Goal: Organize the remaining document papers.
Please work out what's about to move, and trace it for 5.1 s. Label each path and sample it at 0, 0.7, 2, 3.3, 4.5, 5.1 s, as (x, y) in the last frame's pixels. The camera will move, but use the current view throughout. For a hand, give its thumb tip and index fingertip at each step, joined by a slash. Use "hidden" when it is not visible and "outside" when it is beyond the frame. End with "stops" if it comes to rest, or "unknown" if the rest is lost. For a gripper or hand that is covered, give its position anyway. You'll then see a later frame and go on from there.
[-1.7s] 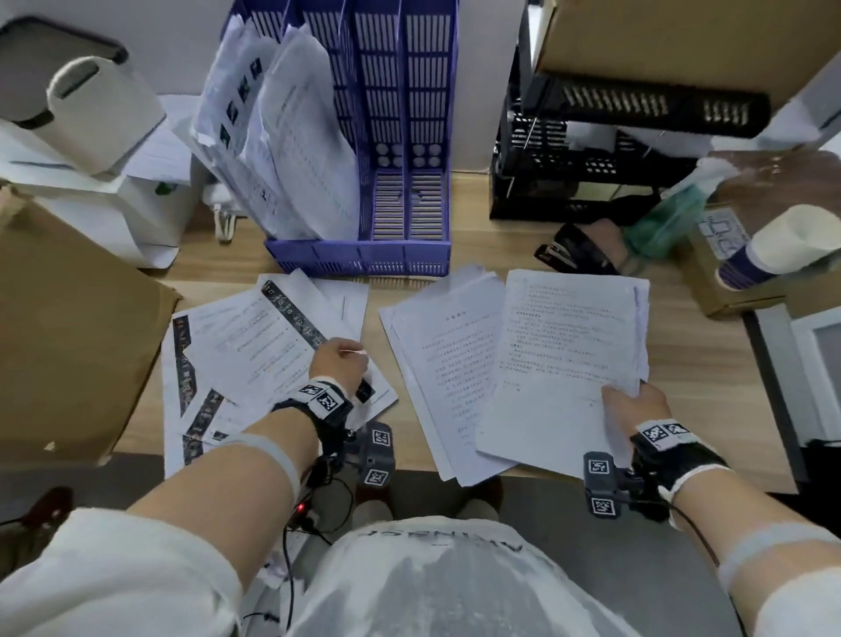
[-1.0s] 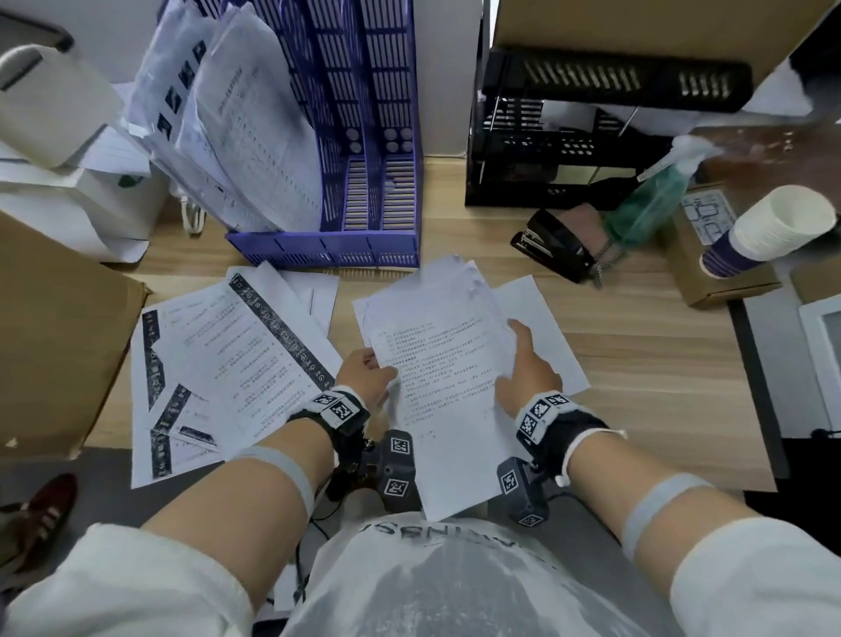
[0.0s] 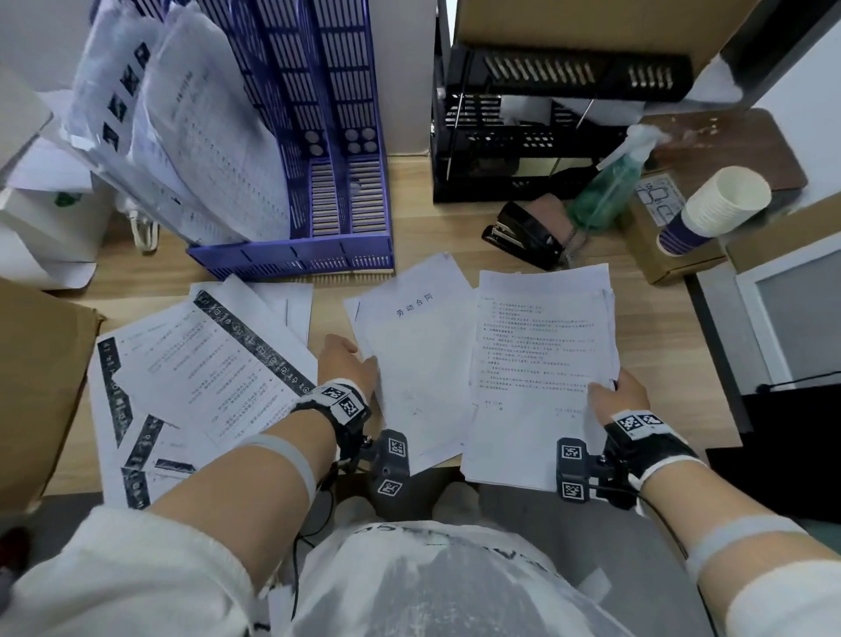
stack of white contract papers: (541, 374) (582, 373) (521, 345) (510, 365) (567, 289) (578, 290)
white title cover sheets: (414, 348) (414, 348) (414, 348) (416, 313) (424, 193) (414, 194)
white sheet with printed table: hidden (457, 369) (398, 382) (371, 407) stops
left hand: (370, 359)/(356, 350) (426, 349)/(422, 338) (296, 352)/(337, 333) (405, 333)/(382, 308) (358, 211)/(371, 197) (361, 226)/(357, 224)
right hand: (601, 388)/(595, 371) (636, 393)/(634, 378) (577, 353)/(572, 345) (565, 355)/(556, 343) (628, 308)/(622, 298) (643, 303)/(635, 292)

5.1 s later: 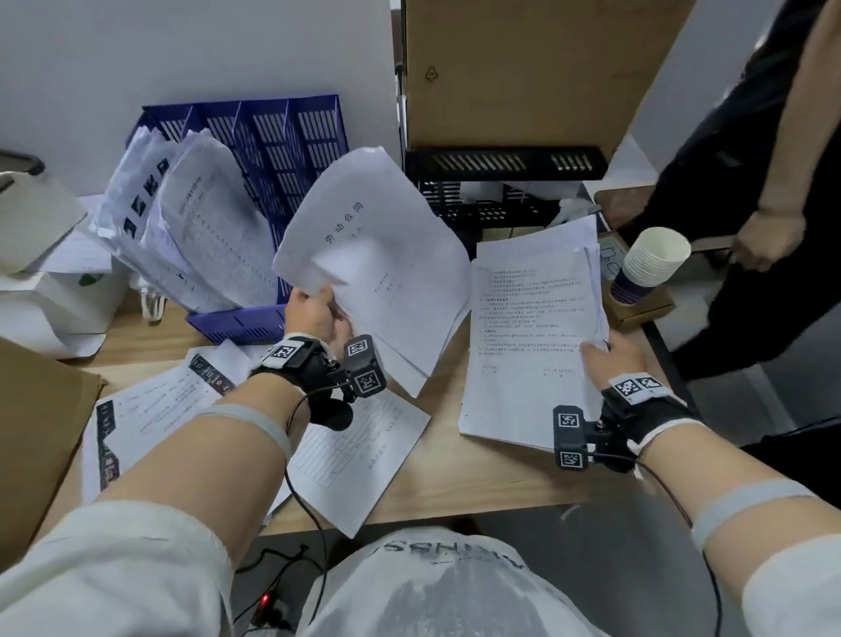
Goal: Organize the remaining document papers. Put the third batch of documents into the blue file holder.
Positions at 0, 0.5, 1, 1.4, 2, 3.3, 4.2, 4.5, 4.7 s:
stack of white contract papers: (534, 338) (484, 327) (420, 268) (454, 200) (508, 237) (38, 105) (58, 169) (100, 175) (100, 175)
white title cover sheets: (378, 260) (369, 258) (436, 323) (462, 264) (487, 296) hidden hidden hidden hidden
white sheet with printed table: (357, 457) (357, 457) (357, 457) (357, 457) (357, 457) (357, 457) (357, 457) (326, 427) (318, 430)
left hand: (335, 288)/(332, 287) (306, 296)/(305, 297) (374, 310)/(374, 301) (409, 264)/(405, 247) (453, 290)/(447, 277) (314, 290)/(263, 226) (278, 296)/(272, 306) (246, 388)/(219, 386) (249, 397)/(242, 398)
right hand: (590, 346)/(584, 337) (538, 322)/(532, 317) (493, 312)/(488, 303) (505, 284)/(508, 273) (517, 311)/(523, 309) (255, 172)/(258, 163) (274, 266)/(273, 266) (345, 393)/(366, 378) (336, 404)/(350, 394)

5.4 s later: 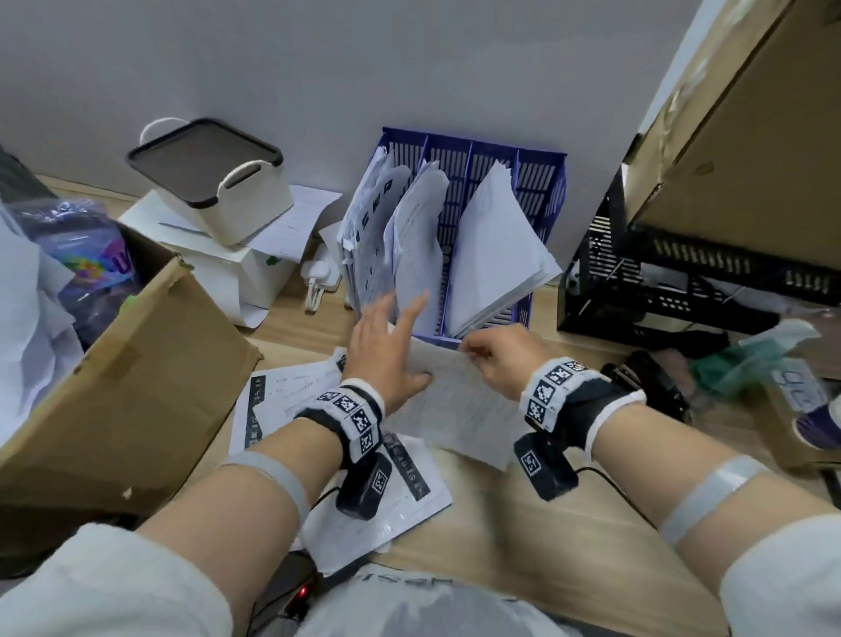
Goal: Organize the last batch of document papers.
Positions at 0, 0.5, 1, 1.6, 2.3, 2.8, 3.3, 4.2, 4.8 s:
white sheet with printed table: (457, 405) (462, 303) (460, 149) (445, 188) hidden hidden hidden hidden hidden
papers with black stripe: (361, 486) (361, 486) (361, 486) (361, 486) (331, 449) (355, 452) (382, 454) (367, 447) (325, 458)
left hand: (427, 378)/(412, 300) (416, 311)/(431, 313) (398, 268)/(409, 213) (419, 315)/(417, 287) (265, 455)/(236, 437) (267, 456)/(250, 443) (338, 382)/(334, 381) (331, 430)/(319, 421) (277, 454)/(278, 454)
right hand: (474, 358)/(461, 358) (509, 259)/(546, 249) (399, 170)/(432, 173) (442, 212)/(450, 194) (398, 456)/(416, 447) (440, 437)/(426, 432) (473, 397)/(448, 391) (413, 441)/(427, 440) (387, 434)/(410, 405)

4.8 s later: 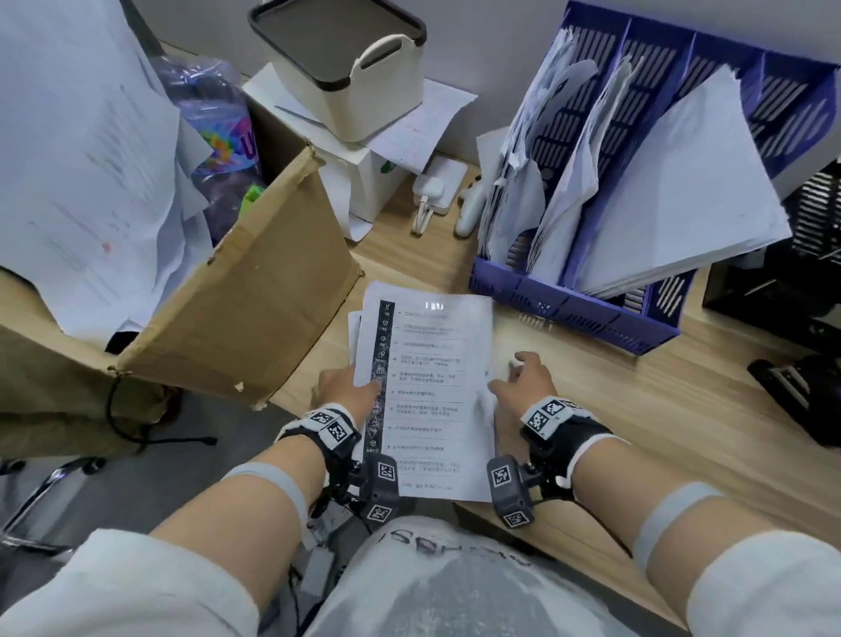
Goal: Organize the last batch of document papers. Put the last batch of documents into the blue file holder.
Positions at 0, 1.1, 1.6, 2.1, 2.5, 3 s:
stack of white contract papers: (686, 190) (686, 190) (686, 190) (674, 186) (663, 143) (664, 153)
papers with black stripe: (427, 394) (566, 320) outside outside outside (740, 191)
left hand: (376, 378)/(375, 377) (507, 328)/(509, 312) (708, 345)/(773, 325) (678, 309)/(701, 250) (638, 278)/(664, 198) (642, 272)/(668, 209)
right hand: (492, 383)/(518, 357) (594, 322)/(620, 315) (715, 299)/(726, 303) outside outside (737, 226)/(729, 244)

